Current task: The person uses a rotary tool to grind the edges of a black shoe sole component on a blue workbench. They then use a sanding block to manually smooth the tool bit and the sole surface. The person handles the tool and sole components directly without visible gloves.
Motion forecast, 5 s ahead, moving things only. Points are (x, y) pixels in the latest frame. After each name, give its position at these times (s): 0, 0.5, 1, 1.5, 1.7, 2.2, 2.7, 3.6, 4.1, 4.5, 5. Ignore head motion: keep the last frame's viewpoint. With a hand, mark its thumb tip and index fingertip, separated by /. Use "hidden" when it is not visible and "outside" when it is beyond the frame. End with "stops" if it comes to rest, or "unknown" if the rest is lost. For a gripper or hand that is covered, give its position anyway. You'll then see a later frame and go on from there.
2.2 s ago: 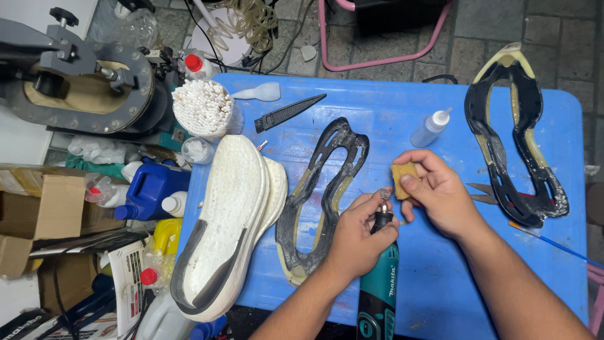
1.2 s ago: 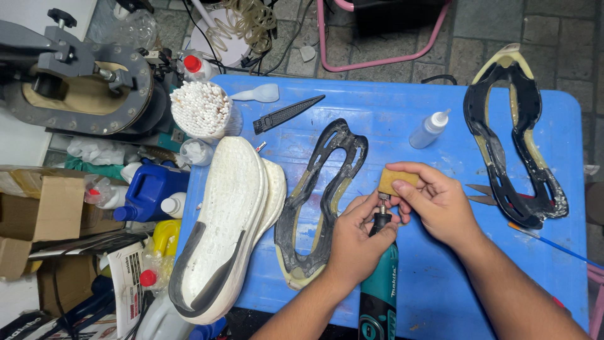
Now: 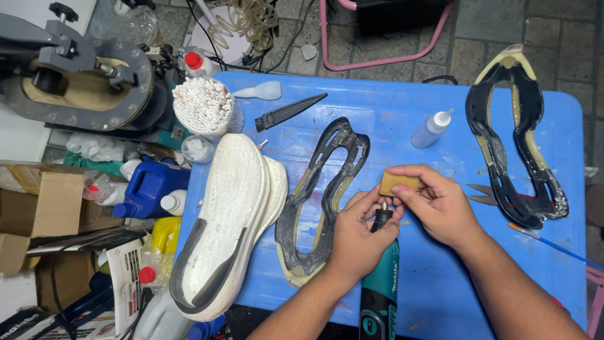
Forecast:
right hand: (399, 193)/(391, 173) (400, 191)/(391, 172) (399, 193)/(389, 178) (400, 195)/(389, 178) (407, 184)/(399, 167) (409, 186)/(397, 171) (401, 184)/(392, 155) (403, 186)/(394, 157) (397, 195)/(387, 170) stops

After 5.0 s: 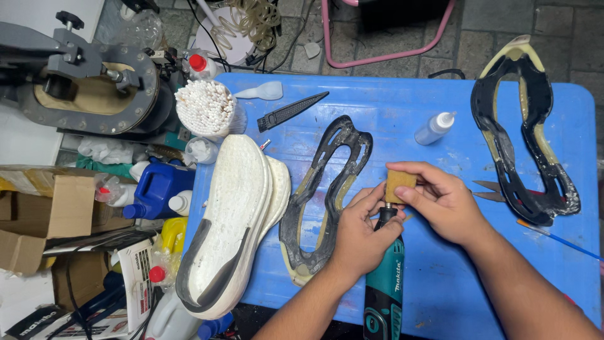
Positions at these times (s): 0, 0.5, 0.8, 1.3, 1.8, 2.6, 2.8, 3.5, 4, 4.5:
tan sanding block: (401, 186) (407, 174) (398, 190) (402, 188) (409, 174) (405, 175) (400, 191) (407, 175) (411, 171) (412, 174)
left hand: (399, 219)/(392, 181) (399, 219)/(397, 191) (398, 219)/(401, 188) (402, 222)/(400, 190) (398, 218)/(394, 191) (403, 218)/(394, 184) (405, 218)/(398, 184) (403, 218)/(395, 185) (401, 216)/(393, 184) (398, 215)/(397, 190)
right hand: (403, 193)/(391, 168) (408, 180)/(399, 153) (400, 198)/(388, 172) (402, 193)/(393, 167) (411, 180)/(403, 153) (404, 183)/(398, 156) (399, 197)/(389, 172) (409, 180)/(402, 155) (415, 173)/(407, 151) (417, 177)/(410, 153)

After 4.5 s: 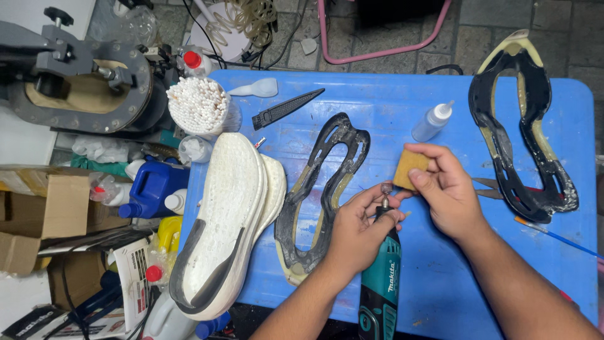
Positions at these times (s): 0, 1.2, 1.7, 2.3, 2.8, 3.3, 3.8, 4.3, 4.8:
tan sanding block: (410, 170) (394, 185) (391, 186) (394, 184) (408, 165) (398, 172) stops
right hand: (415, 174)/(409, 149) (396, 190)/(389, 168) (394, 193)/(385, 171) (397, 189)/(388, 167) (410, 170)/(410, 144) (400, 182)/(396, 155) stops

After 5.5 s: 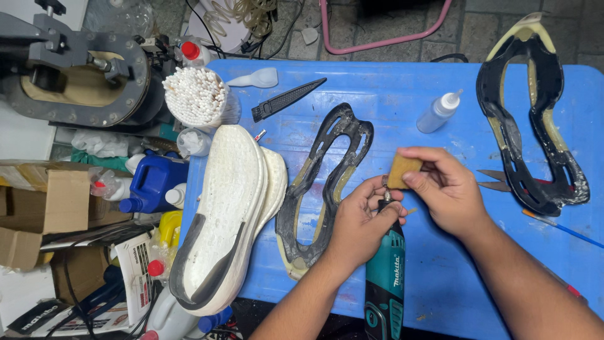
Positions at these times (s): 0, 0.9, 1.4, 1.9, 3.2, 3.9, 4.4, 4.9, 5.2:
teal Makita rotary tool: (385, 267) (377, 257) (379, 256) (379, 257) (384, 259) stops
tan sanding block: (404, 171) (416, 175) (416, 175) (416, 175) hidden hidden hidden hidden hidden
left hand: (398, 204)/(398, 180) (382, 201)/(370, 164) (369, 180)/(360, 157) (373, 179)/(361, 183) (369, 179)/(361, 169) (366, 183)/(366, 178) (370, 180)/(365, 171) (366, 179)/(364, 176) (363, 182)/(362, 171)
right hand: (408, 177)/(403, 153) (394, 220)/(405, 209) (382, 243)/(379, 160) (379, 243)/(376, 162) (386, 240)/(379, 162) stops

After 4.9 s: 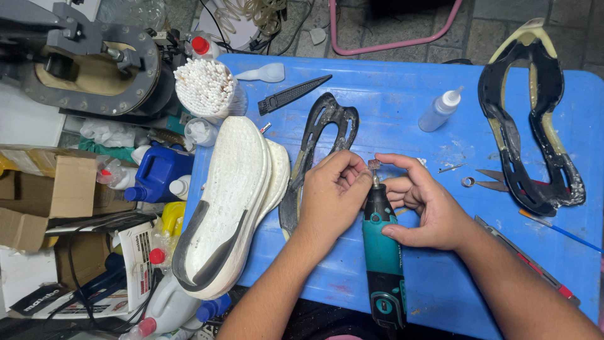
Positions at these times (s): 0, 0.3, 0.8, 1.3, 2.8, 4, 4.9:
tan sanding block: hidden hidden hidden hidden (415, 164) (383, 158) (390, 158)
left hand: (365, 173)/(363, 171) (363, 177)/(362, 166) (370, 173)/(362, 166) (370, 167)/(367, 163) (387, 204)/(375, 154) (385, 204)/(375, 153) (380, 203)/(375, 157)
right hand: (386, 233)/(380, 160) (386, 234)/(380, 160) (386, 233)/(381, 161) (382, 234)/(382, 158) (415, 184)/(413, 151) (387, 180)/(386, 161) (396, 178)/(396, 163)

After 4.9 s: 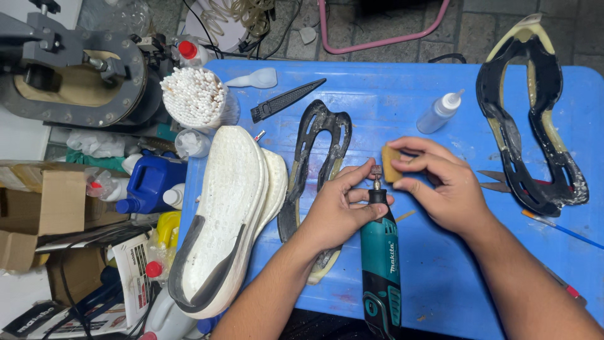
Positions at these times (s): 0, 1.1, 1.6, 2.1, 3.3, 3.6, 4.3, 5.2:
tan sanding block: (392, 163) (386, 152) (395, 148) (389, 161) (390, 170) (390, 159) (394, 156) (396, 148)
right hand: (398, 182)/(397, 167) (384, 175)/(390, 157) (391, 170)/(394, 152) (387, 182)/(392, 166) (387, 187)/(389, 173) (389, 177)/(395, 166) (389, 175)/(397, 161) (391, 169)/(398, 151)

